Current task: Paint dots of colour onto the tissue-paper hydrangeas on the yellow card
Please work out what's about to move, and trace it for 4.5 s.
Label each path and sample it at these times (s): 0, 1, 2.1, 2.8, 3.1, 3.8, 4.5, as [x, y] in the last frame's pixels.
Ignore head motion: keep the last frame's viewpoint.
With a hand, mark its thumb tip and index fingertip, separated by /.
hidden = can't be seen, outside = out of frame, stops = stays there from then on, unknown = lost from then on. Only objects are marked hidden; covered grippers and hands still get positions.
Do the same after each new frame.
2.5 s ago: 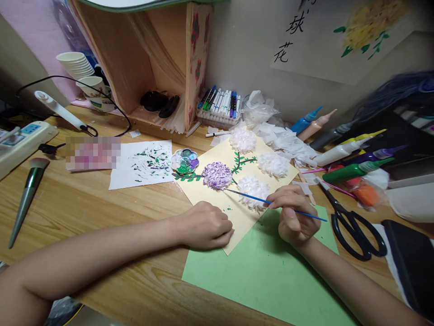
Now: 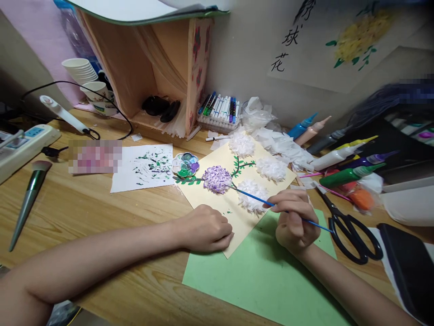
thin blue paintbrush: [282, 209] [281, 211] [272, 215] [272, 212] [270, 215] [269, 215] [282, 217]
right hand: [287, 206]/[270, 209] [283, 209]/[271, 211] [276, 216]/[265, 218] [275, 214]/[265, 217] [274, 215]/[265, 219] [273, 214]/[264, 220] [285, 216]/[271, 219]

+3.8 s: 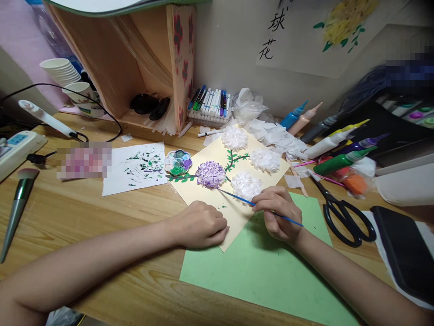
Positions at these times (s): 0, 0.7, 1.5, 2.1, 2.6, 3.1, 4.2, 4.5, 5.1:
thin blue paintbrush: [261, 207] [273, 208] [207, 163] [263, 203] [261, 202] [265, 201] [270, 200] [272, 200] [222, 171]
right hand: [265, 206]/[256, 212] [276, 207]/[263, 211] [211, 162]/[205, 168] [270, 205]/[260, 209] [266, 204]/[257, 208] [271, 204]/[261, 207] [271, 200]/[261, 204] [275, 200]/[264, 203] [227, 176]/[217, 177]

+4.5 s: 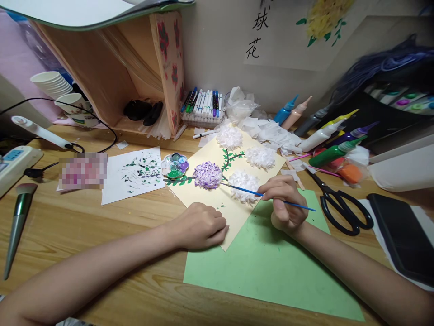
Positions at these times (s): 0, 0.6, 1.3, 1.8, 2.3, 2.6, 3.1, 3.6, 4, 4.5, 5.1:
thin blue paintbrush: [268, 197] [216, 172] [229, 158] [267, 188] [269, 185] [267, 184] [261, 181] [267, 179] [269, 177] [201, 164] [271, 172]
right hand: [271, 196]/[260, 200] [222, 176]/[212, 178] [238, 159]/[227, 163] [276, 188]/[265, 189] [275, 185]/[263, 187] [273, 184]/[262, 186] [270, 182]/[259, 183] [275, 178]/[265, 181] [278, 177]/[267, 180] [205, 163]/[199, 169] [285, 169]/[273, 175]

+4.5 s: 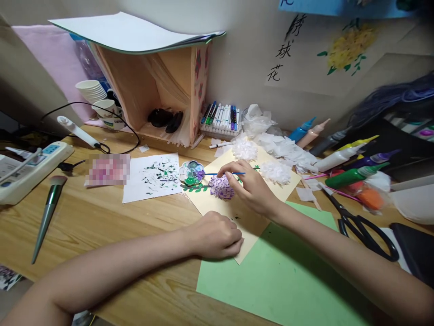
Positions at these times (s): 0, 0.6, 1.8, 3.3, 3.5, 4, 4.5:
thin blue paintbrush: [223, 174] [293, 189] [286, 199] [251, 182] [228, 174] [237, 174] [295, 200]
right hand: [228, 173]/[220, 178] [308, 187]/[295, 191] [296, 200]/[282, 201] [264, 185]/[250, 186] [235, 176]/[226, 180] [243, 175]/[232, 179] [310, 204]/[296, 204]

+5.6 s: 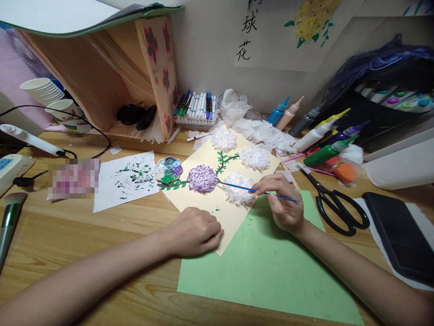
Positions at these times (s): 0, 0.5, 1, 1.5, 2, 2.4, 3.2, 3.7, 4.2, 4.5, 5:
thin blue paintbrush: [259, 191] [263, 192] [259, 185] [192, 165] [200, 152] [237, 135] [255, 163] [249, 164] [249, 162] [250, 163] [198, 159]
right hand: [269, 194]/[258, 197] [272, 195]/[260, 197] [265, 185]/[251, 187] [194, 164]/[189, 171] [205, 147]/[200, 159] [242, 121]/[234, 140] [262, 161]/[253, 166] [255, 161]/[247, 166] [257, 160]/[248, 166] [258, 160]/[250, 166] [203, 154]/[199, 166]

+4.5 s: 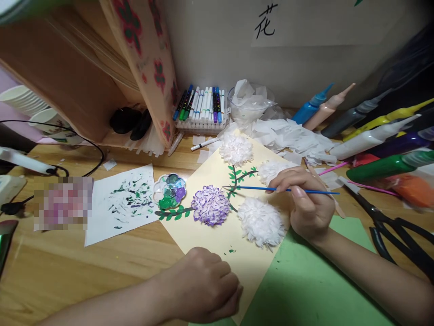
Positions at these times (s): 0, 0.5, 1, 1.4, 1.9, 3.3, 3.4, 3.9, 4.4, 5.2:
thin blue paintbrush: [280, 190] [205, 194] [272, 190] [284, 197] [283, 199] [284, 199] [284, 198] [284, 199] [290, 200] [287, 208]
right hand: [293, 188]/[279, 194] [212, 189]/[206, 202] [287, 187]/[268, 191] [296, 192]/[283, 196] [293, 193]/[281, 198] [295, 194]/[281, 201] [295, 193]/[280, 200] [294, 193]/[279, 199] [296, 195]/[279, 202] [291, 204]/[275, 212]

